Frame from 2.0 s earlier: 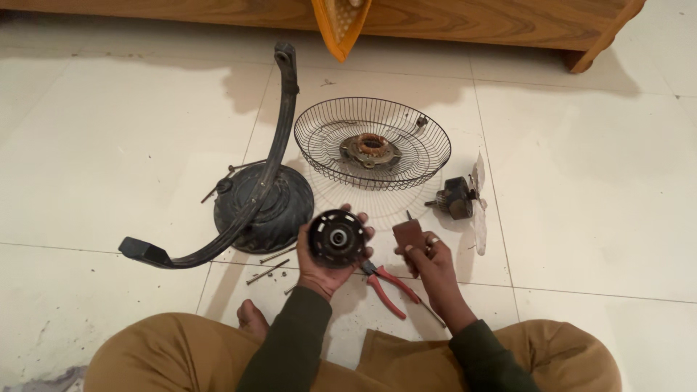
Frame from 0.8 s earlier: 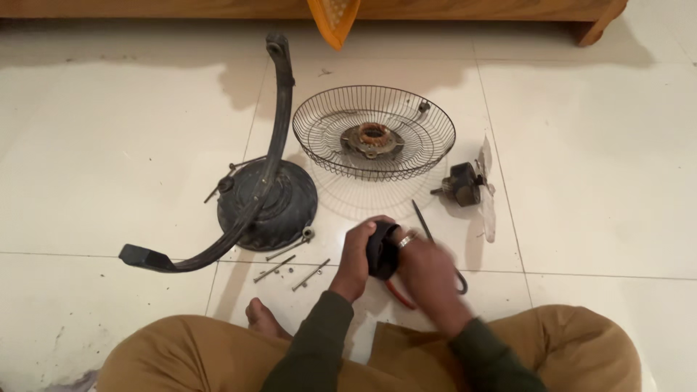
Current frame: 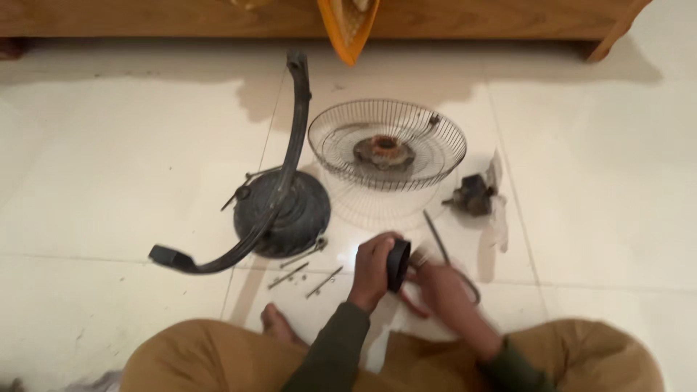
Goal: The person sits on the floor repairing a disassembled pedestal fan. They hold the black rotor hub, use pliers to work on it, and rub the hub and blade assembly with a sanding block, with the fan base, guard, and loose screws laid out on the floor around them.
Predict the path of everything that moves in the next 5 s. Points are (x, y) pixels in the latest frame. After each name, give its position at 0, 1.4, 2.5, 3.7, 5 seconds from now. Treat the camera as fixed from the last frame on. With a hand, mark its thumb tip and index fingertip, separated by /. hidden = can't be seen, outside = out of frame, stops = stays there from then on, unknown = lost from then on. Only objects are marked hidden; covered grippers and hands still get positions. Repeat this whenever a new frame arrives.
brown sanding block: hidden hidden hidden (415, 267) (420, 249)
left hand: (394, 242)/(404, 243) (392, 245)/(406, 249) (394, 244)/(409, 249) (390, 251)/(405, 257) (388, 242)/(408, 247)
right hand: (406, 279)/(407, 265) (415, 271)/(418, 278) (417, 267)/(416, 273) (415, 266)/(412, 272) (425, 258)/(424, 265)

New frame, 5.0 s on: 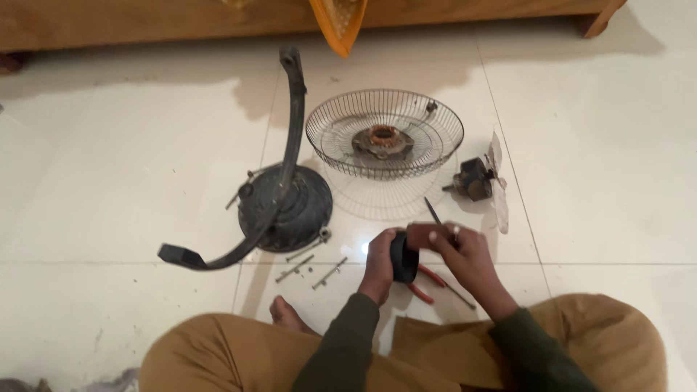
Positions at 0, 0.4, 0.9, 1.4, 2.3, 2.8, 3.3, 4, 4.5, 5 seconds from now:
black round motor cover: (404, 258) (394, 240) (402, 257) (411, 269) (405, 270) (365, 246) (280, 172) (279, 183) (273, 188) (273, 188)
brown sanding block: (421, 236) (460, 208) hidden hidden hidden (433, 254) stops
fan blade and rotor assembly: (476, 179) (476, 179) (476, 179) (476, 179) (476, 179) (476, 179) (476, 179) (476, 179) (476, 179) (488, 197)
left hand: (389, 231)/(410, 234) (367, 221)/(404, 214) (368, 225)/(412, 217) (381, 238)/(419, 234) (379, 240)/(423, 223) (332, 238)/(356, 218) (311, 186)/(264, 147) (301, 201)/(267, 158) (360, 213)/(337, 175) (428, 256)/(401, 230)
right hand: (427, 245)/(426, 251) (471, 216)/(466, 223) (447, 250)/(456, 249) (411, 312)/(435, 328) (479, 296)/(437, 321) (452, 291)/(451, 270) (410, 316)/(420, 291) (404, 314)/(417, 278) (477, 241)/(508, 213) (552, 215)/(560, 197)

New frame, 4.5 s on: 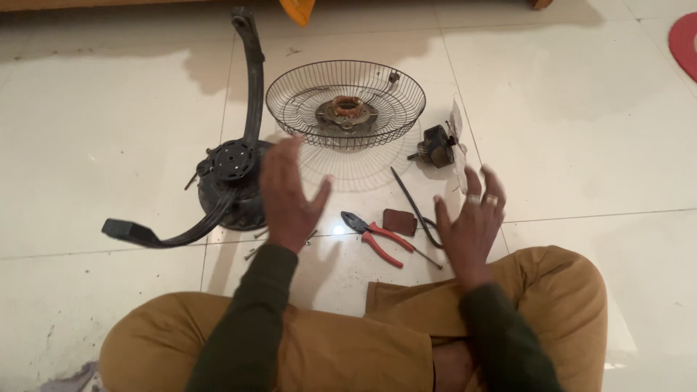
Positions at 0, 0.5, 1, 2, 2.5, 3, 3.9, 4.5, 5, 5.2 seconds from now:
brown sanding block: (400, 222) (400, 222) (467, 204) (468, 207) (469, 209) (469, 209) hidden hidden hidden hidden
fan blade and rotor assembly: (439, 146) (450, 163) (437, 180) (390, 228) (391, 226) (404, 228) (416, 228) (382, 220) stops
red-handled pliers: (374, 235) (374, 235) (466, 231) stops
black metal rod with loop handle: (417, 211) (417, 211) (477, 191) (457, 185) stops
long thin bolt: (428, 257) (428, 257) (480, 224) stops
left hand: (328, 180)/(301, 140) (396, 222)/(369, 199) (431, 214)/(426, 203) (363, 213)/(412, 219) (352, 217)/(411, 212) (374, 216)/(425, 218) (431, 269)/(394, 211) (358, 218)/(373, 211) (351, 219)/(374, 213) (350, 236)/(370, 228)
right hand: (441, 201)/(468, 171) (507, 172)/(514, 156) (504, 184)/(504, 166) (476, 191)/(476, 182) (422, 245)/(432, 219) (414, 297)/(428, 205) (422, 265)/(433, 210) (464, 202)/(480, 185) (458, 210)/(461, 193) (456, 214)/(466, 188)

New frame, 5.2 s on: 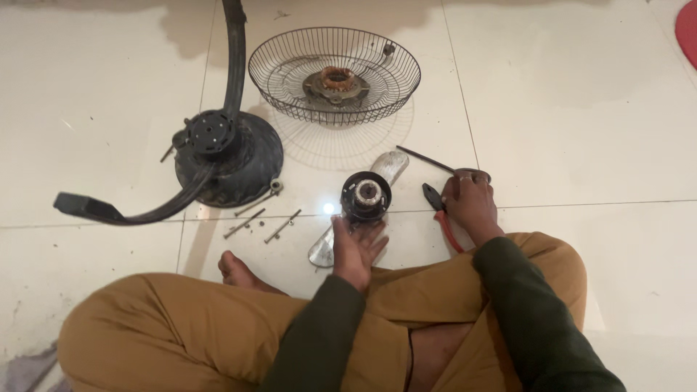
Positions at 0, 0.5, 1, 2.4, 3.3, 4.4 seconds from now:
brown sanding block: hidden hidden (462, 155) (391, 193) (402, 191) (397, 190)
left hand: (333, 216)/(354, 208) (373, 226)/(343, 194) (373, 223)/(337, 166) (379, 207)/(351, 166) (381, 208)/(358, 161) (387, 212)/(363, 167)
right hand: (442, 197)/(454, 171) (449, 190)/(460, 185) (474, 160)/(460, 144) (396, 191)/(386, 180) (415, 186)/(405, 185) (399, 196)/(396, 191)

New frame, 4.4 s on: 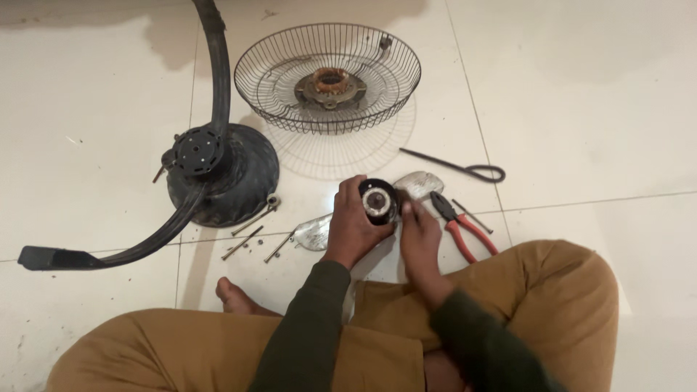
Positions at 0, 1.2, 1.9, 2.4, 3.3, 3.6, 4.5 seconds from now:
brown sanding block: (403, 199) (409, 205) (414, 198) (413, 215) (407, 201) (410, 197) (412, 214)
fan blade and rotor assembly: (377, 201) (384, 217) (385, 212) stops
left hand: (393, 226)/(364, 178) (393, 246)/(384, 197) (402, 233)/(373, 182) (402, 239)/(383, 184) (401, 240)/(362, 183) (400, 238)/(358, 181) (397, 241)/(360, 194)
right hand: (406, 207)/(402, 200) (412, 207)/(402, 197) (425, 203)/(416, 196) (418, 215)/(408, 205) stops

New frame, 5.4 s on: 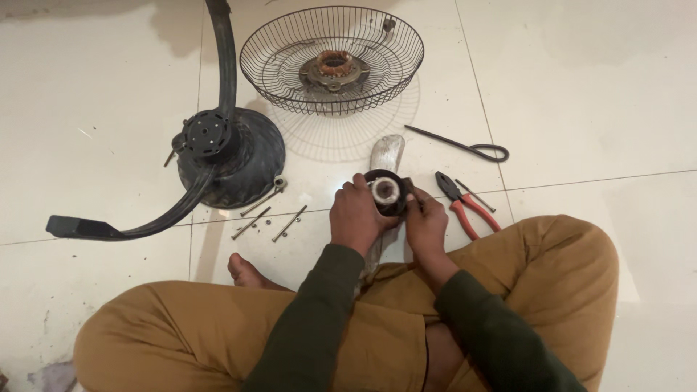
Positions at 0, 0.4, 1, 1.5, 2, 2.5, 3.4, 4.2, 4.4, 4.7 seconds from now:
left hand: (400, 220)/(363, 188) (398, 216)/(362, 176) (392, 222)/(356, 187) (384, 228)/(371, 155) (395, 217)/(356, 168) (368, 247)/(360, 221) (394, 240)/(389, 174) (392, 219)/(372, 161) stops
right hand: (411, 197)/(410, 189) (407, 198)/(408, 186) (404, 196)/(406, 185) (413, 194)/(409, 186) (410, 201)/(407, 193) (417, 184)/(410, 176) (433, 192)/(434, 185) (413, 193)/(410, 191) (415, 190)/(410, 195) (411, 193)/(408, 187)

